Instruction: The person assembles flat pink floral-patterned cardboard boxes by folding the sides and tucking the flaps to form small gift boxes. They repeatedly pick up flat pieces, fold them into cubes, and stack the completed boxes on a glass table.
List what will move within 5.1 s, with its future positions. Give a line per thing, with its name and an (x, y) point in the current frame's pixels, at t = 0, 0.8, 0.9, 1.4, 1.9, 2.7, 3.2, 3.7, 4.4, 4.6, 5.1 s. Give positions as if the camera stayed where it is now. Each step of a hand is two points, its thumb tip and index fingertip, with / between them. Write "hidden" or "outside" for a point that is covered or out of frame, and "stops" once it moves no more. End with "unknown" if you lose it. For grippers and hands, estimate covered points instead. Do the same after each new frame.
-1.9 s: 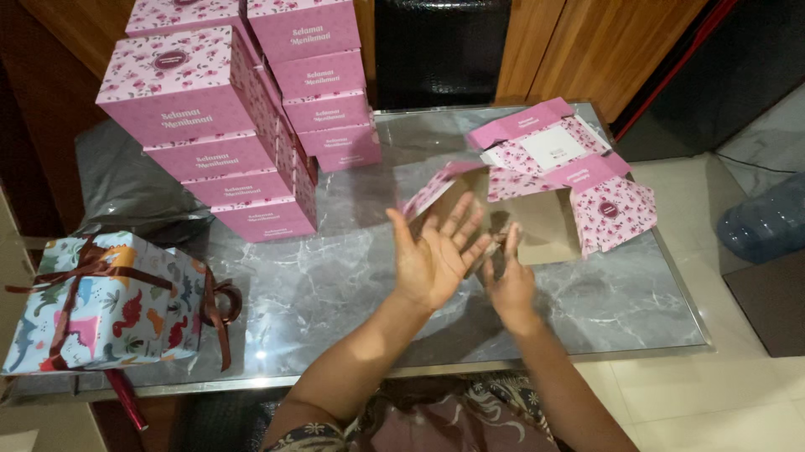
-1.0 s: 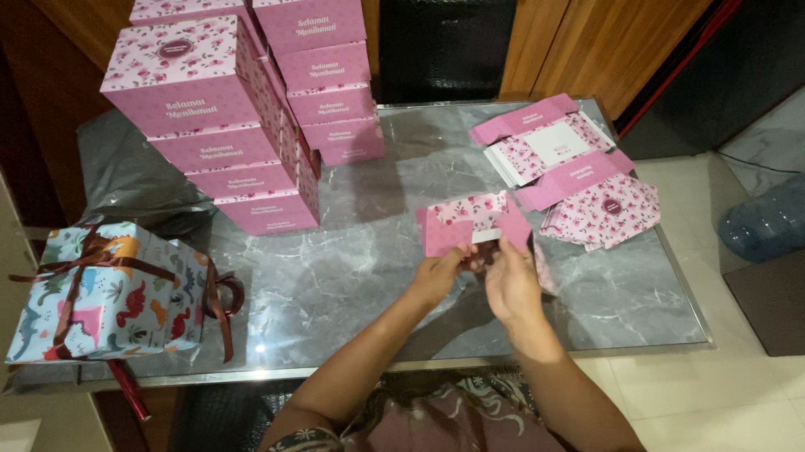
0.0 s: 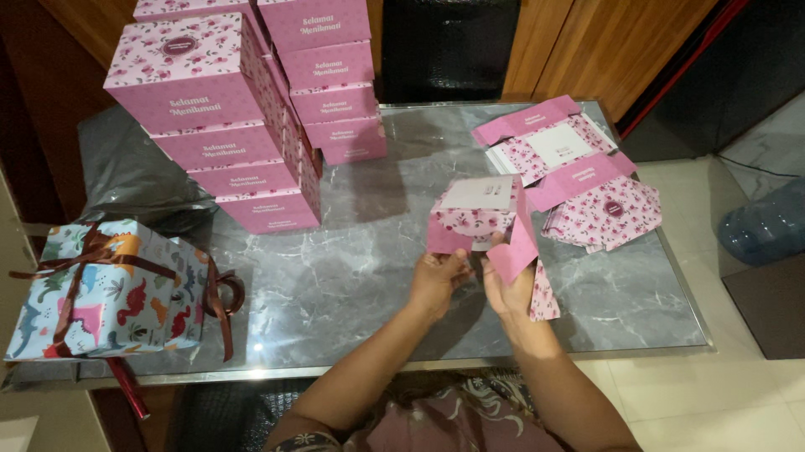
pink floral cardboard box: (483, 223) (470, 220) (470, 220) (471, 215) (473, 224) (445, 263) (451, 270) (455, 265) (451, 266) (451, 266) (466, 267)
left hand: (464, 247)/(464, 247) (449, 237)/(449, 233) (451, 236)/(452, 236) (461, 242)/(462, 239) (471, 247)/(472, 247) (401, 287)/(381, 238) (418, 281)/(390, 239) (420, 270)/(403, 240) (415, 267)/(416, 268) (415, 268)/(415, 278) (437, 280)/(406, 235)
right hand: (505, 242)/(512, 216) (494, 272)/(500, 232) (512, 247)/(506, 228) (499, 245)/(503, 248) (486, 239)/(486, 229) (475, 306)/(463, 288) (541, 255)/(528, 234) (507, 272)/(530, 246) (481, 272)/(488, 248) (481, 273)/(488, 249) (496, 282)/(506, 255)

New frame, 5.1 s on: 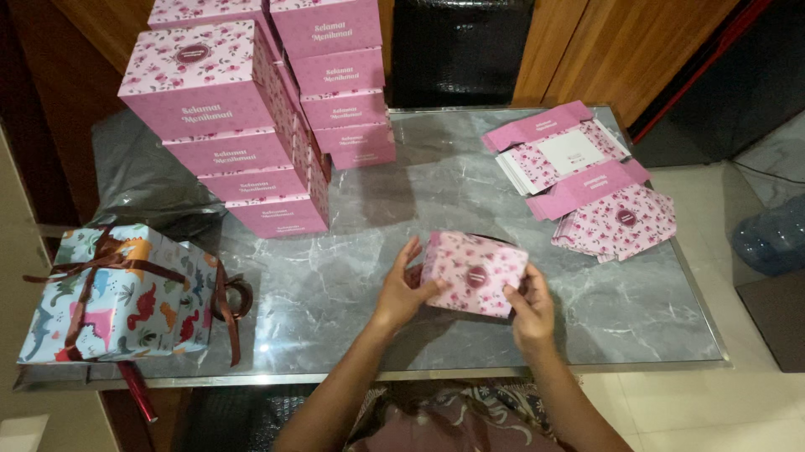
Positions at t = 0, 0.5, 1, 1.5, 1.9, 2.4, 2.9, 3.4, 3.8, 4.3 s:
pink floral cardboard box: (474, 272) (466, 270) (447, 263) (455, 247) (451, 254) (449, 254) (450, 257) (408, 221) (362, 185) (361, 181)
left hand: (445, 285)/(414, 240) (442, 302)/(410, 225) (425, 291)/(400, 223) (418, 249)/(412, 206) (420, 260)/(412, 214) (431, 261)/(411, 215) (417, 258)/(409, 218) (405, 243)/(390, 208) (400, 234)/(386, 194) (439, 239)/(423, 193)
right hand: (505, 288)/(514, 261) (511, 319)/(538, 304) (486, 306)/(502, 288) (500, 265)/(505, 228) (492, 274)/(495, 233) (491, 270)/(496, 236) (478, 267)/(485, 241) (440, 222)/(450, 209) (422, 214)/(423, 198) (531, 245)/(541, 209)

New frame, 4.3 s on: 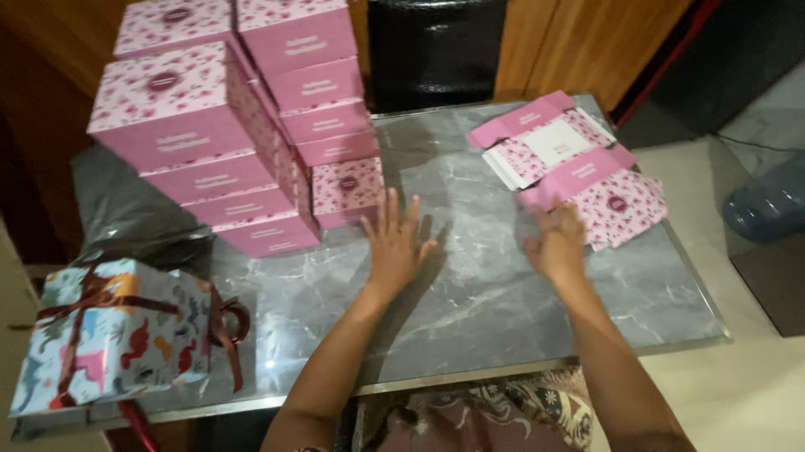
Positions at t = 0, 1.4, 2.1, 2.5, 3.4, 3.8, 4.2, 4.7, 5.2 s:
pink floral cardboard box: (572, 166) (510, 191) (480, 244) (496, 266) (485, 266) (497, 275) (518, 280) (500, 207) (468, 215)
left hand: (435, 243)/(414, 198) (430, 225)/(414, 204) (494, 276)/(474, 239) (488, 302)/(479, 268) (490, 267)/(481, 232) (447, 232)/(440, 208) (439, 226)/(427, 195) (414, 228)/(420, 232) (468, 287)/(445, 258)
right hand: (527, 241)/(535, 205) (570, 256)/(562, 243) (480, 312)/(480, 288) (595, 261)/(582, 244) (479, 282)/(479, 248) (538, 276)/(540, 237) (581, 268)/(565, 243) (596, 232)/(601, 195) (493, 313)/(499, 275)

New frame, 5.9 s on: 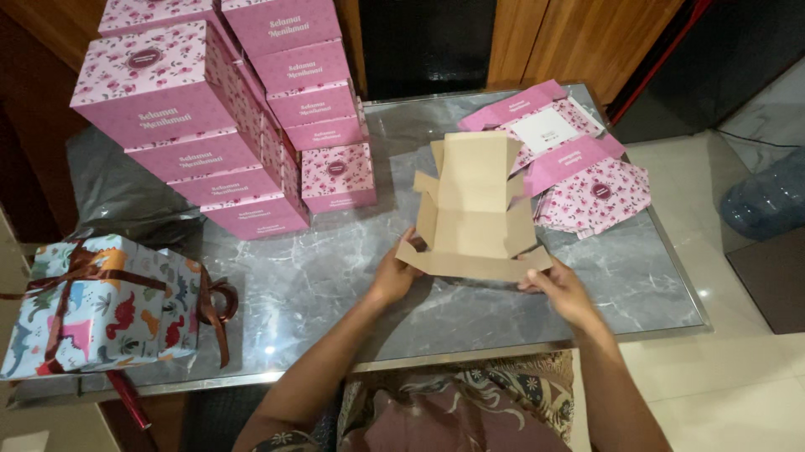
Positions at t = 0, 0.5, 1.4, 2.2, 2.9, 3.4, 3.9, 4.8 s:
pink floral cardboard box: (473, 208) (484, 202) (477, 205) (479, 209) (473, 231) (457, 234) (455, 225) (484, 213)
left hand: (422, 262)/(415, 229) (454, 251)/(439, 193) (463, 213)/(459, 211) (474, 228)/(472, 230) (456, 264)/(458, 263) (462, 249)/(466, 236) (468, 236)/(480, 242) (486, 253)/(484, 251)
right hand: (530, 269)/(525, 261) (541, 256)/(575, 228) (497, 291)/(486, 279) (498, 253)/(502, 246) (544, 254)/(566, 232) (533, 256)/(527, 240) (498, 281)/(489, 274) (506, 263)/(533, 225)

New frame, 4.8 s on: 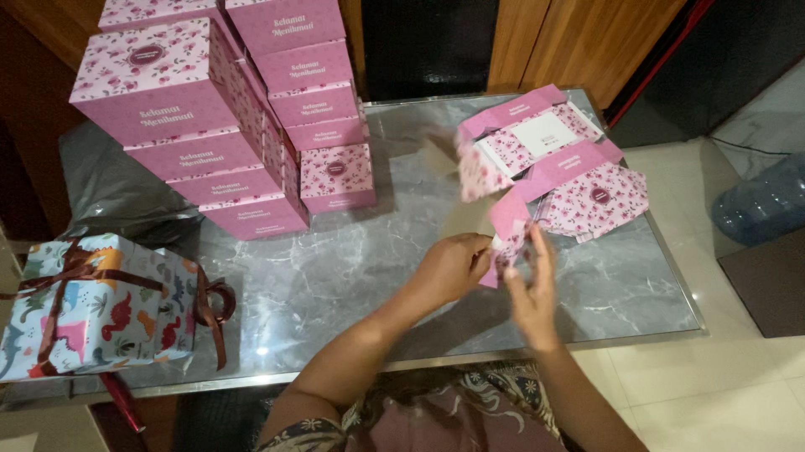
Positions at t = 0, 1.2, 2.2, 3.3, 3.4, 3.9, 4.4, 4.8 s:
pink floral cardboard box: (488, 216) (481, 236) (523, 219) (465, 205) (460, 201) (443, 200) (454, 206) (452, 202)
left hand: (490, 256)/(487, 254) (485, 260)/(489, 202) (488, 277)/(496, 249) (449, 223)/(478, 225) (453, 229)/(476, 235) (452, 233)/(462, 225) (465, 236)/(476, 240) (466, 243)/(479, 232)
right hand: (509, 267)/(537, 228) (493, 261)/(495, 249) (503, 268)/(544, 245) (521, 256)/(489, 233) (528, 247)/(497, 224) (510, 222)/(503, 227) (492, 236)/(490, 239) (487, 234)/(487, 226)

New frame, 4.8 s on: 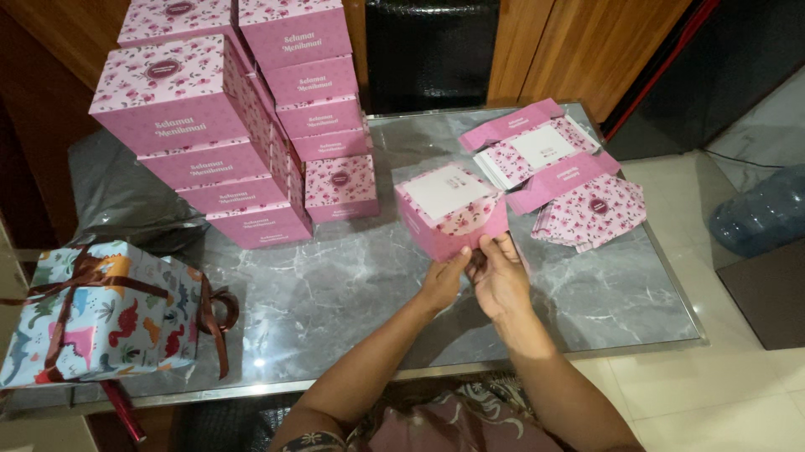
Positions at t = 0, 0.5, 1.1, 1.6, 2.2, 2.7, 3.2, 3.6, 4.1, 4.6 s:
pink floral cardboard box: (453, 210) (481, 237) (472, 270) (481, 270) (473, 272) (473, 272) (483, 271) (477, 259) (457, 258) (462, 253)
left hand: (467, 250)/(480, 239) (425, 277)/(418, 260) (441, 297)/(423, 238) (434, 272)/(423, 253) (430, 272)/(432, 263) (432, 271)/(436, 274) (445, 281)/(435, 247) (447, 293)/(424, 221) (430, 292)/(413, 227) (434, 266)/(421, 214)
right hand: (487, 240)/(487, 233) (500, 290)/(494, 282) (509, 287)/(507, 270) (523, 281)/(530, 255) (497, 281)/(511, 255) (498, 280)/(509, 256) (507, 282)/(521, 257) (505, 289)/(533, 263) (485, 297)/(518, 271) (495, 269)/(502, 235)

